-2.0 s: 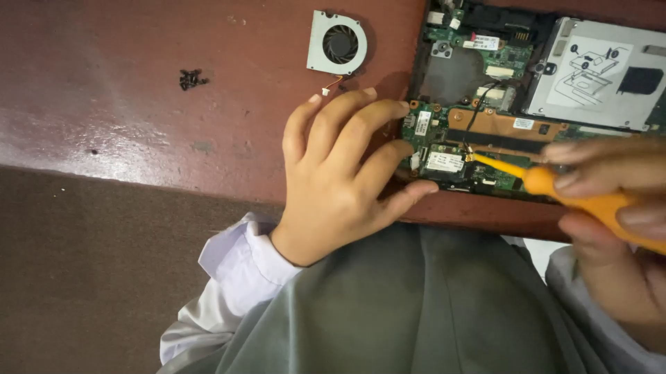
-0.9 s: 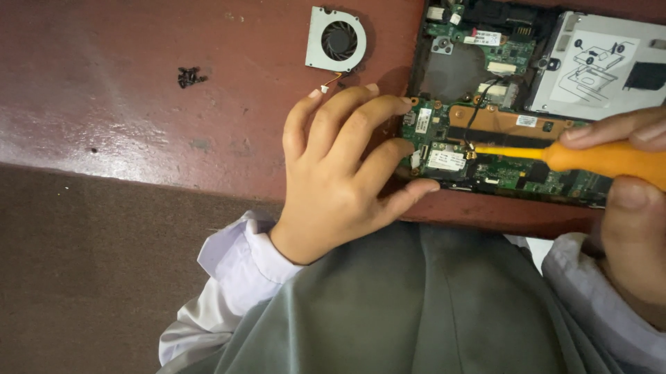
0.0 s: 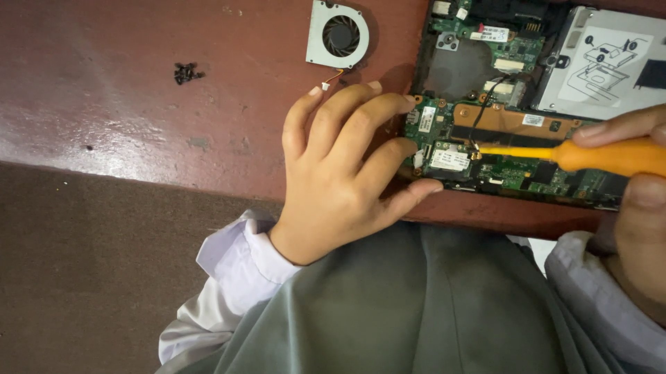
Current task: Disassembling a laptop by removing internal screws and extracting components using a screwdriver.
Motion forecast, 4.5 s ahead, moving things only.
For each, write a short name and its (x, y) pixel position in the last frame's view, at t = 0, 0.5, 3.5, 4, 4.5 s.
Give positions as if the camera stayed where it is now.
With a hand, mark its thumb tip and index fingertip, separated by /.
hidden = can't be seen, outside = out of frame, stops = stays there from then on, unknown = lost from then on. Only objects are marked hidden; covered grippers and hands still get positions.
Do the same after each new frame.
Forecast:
yellow screwdriver with red cap: (591, 157) (574, 201) (592, 147) (600, 145) hidden
left hand: (442, 181)/(404, 151) (443, 183)/(404, 152) (450, 179)/(412, 149) (456, 174)/(417, 144) (457, 175)/(418, 144)
right hand: (642, 172)/(608, 138) (585, 218)/(551, 229) (571, 148)/(573, 132) (598, 131)/(601, 141) unknown

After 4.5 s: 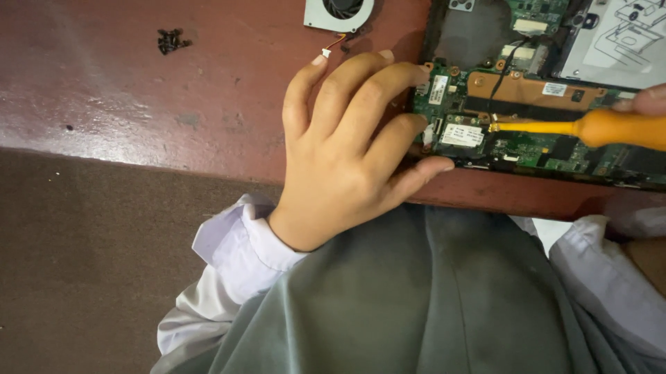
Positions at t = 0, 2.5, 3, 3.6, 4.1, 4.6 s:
yellow screwdriver with red cap: hidden (595, 135) (601, 134) (623, 138) (626, 123) (619, 132)
black antenna cable with gold connectors: (497, 82) (497, 82) (497, 82) (500, 62) (491, 58) (495, 58)
left hand: (451, 162)/(411, 129) (465, 168)/(414, 136) (467, 165)/(417, 136) (450, 143)/(503, 101) (461, 159)/(462, 89) (463, 160)/(461, 91)

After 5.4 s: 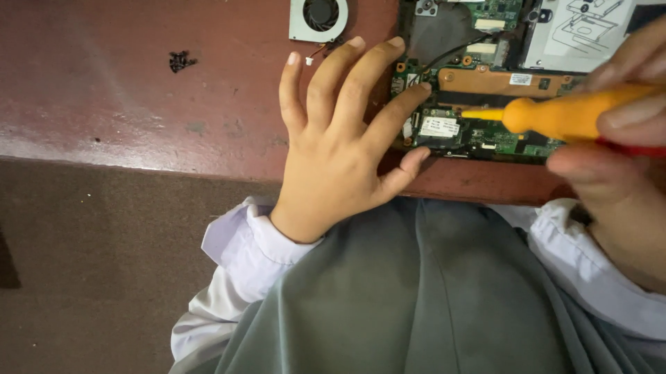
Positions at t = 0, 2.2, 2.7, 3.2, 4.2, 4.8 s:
yellow screwdriver with red cap: (549, 116) (598, 79) (580, 90) (537, 116) (531, 105) hidden
black antenna cable with gold connectors: (446, 53) (461, 62) stops
left hand: (430, 144)/(422, 86) (299, 89)/(289, 100) (308, 105)/(303, 90) (404, 141)/(415, 123) (399, 140)/(409, 125) (403, 145)/(384, 114)
right hand: (571, 179)/(598, 107) (601, 97)/(596, 83) unknown

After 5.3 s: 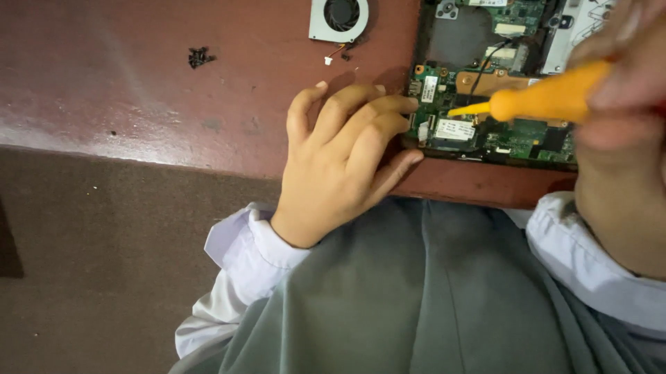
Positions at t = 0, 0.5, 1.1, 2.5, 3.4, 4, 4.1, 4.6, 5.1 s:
yellow screwdriver with red cap: hidden (533, 103) (540, 127) (584, 118) (555, 128) (563, 111) (556, 116) (539, 131) (555, 139)
left hand: (418, 141)/(396, 125) (422, 149)/(400, 133) (425, 145)/(403, 133) (426, 153)/(409, 133) (430, 151)/(447, 138) (425, 159)/(452, 137) (425, 160)/(453, 137) (423, 158)/(452, 144) (420, 158)/(450, 139)

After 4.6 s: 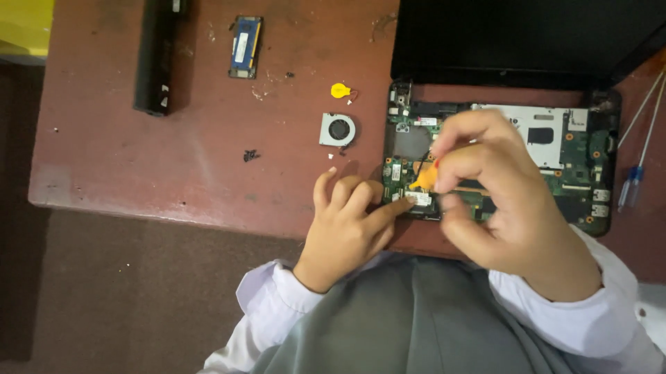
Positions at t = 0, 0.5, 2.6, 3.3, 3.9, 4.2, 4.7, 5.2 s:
yellow screwdriver with red cap: (427, 178) (437, 182) hidden (521, 138) (509, 180) (485, 202) (488, 208) (488, 208)
small wireless card with white label: (419, 198) (419, 198) (419, 198) (410, 210) (402, 220) (322, 169) (319, 160) (320, 159)
left hand: (393, 212)/(409, 200) (391, 212)/(409, 198) (415, 210)/(404, 202) (398, 213)/(394, 207) (388, 214)/(390, 216) (304, 171)/(316, 173) (304, 161)/(317, 161) (310, 180)/(315, 158)
right hand: (453, 193)/(446, 189) (425, 195)/(442, 181) unknown

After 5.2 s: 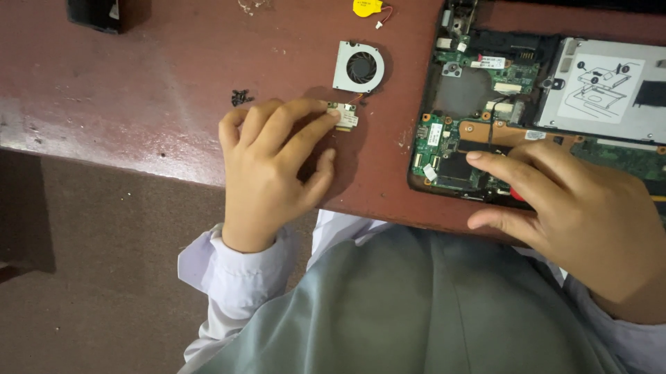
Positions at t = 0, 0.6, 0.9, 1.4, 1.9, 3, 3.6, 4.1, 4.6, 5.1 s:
yellow screwdriver with red cap: (562, 194) (562, 195) (564, 196) (576, 225) (632, 256) (538, 195) (578, 183) (607, 196) (615, 206) outside
small wireless card with white label: (342, 115) (347, 125) (349, 129) (341, 132) stops
small white tape piece: (430, 172) (430, 172) (430, 172) (430, 172) (430, 172) (425, 189) hidden hidden (457, 218) hidden
left hand: (327, 142)/(335, 113) (344, 143)/(340, 122) (346, 135)/(339, 126) (384, 164)/(384, 155) (422, 175)/(418, 142) (413, 184)/(412, 167) (419, 186)/(397, 179) (440, 202)/(435, 187) (420, 207)/(443, 208) (311, 130)/(315, 118)
right hand: (466, 222)/(480, 157) (468, 222)/(480, 158) (468, 225)/(481, 158) (508, 221)/(515, 181) (549, 225)/(526, 214) (439, 187)/(444, 191) (442, 182)/(449, 195) (459, 204)/(453, 205) (457, 219)/(470, 225) (534, 262)/(513, 248)

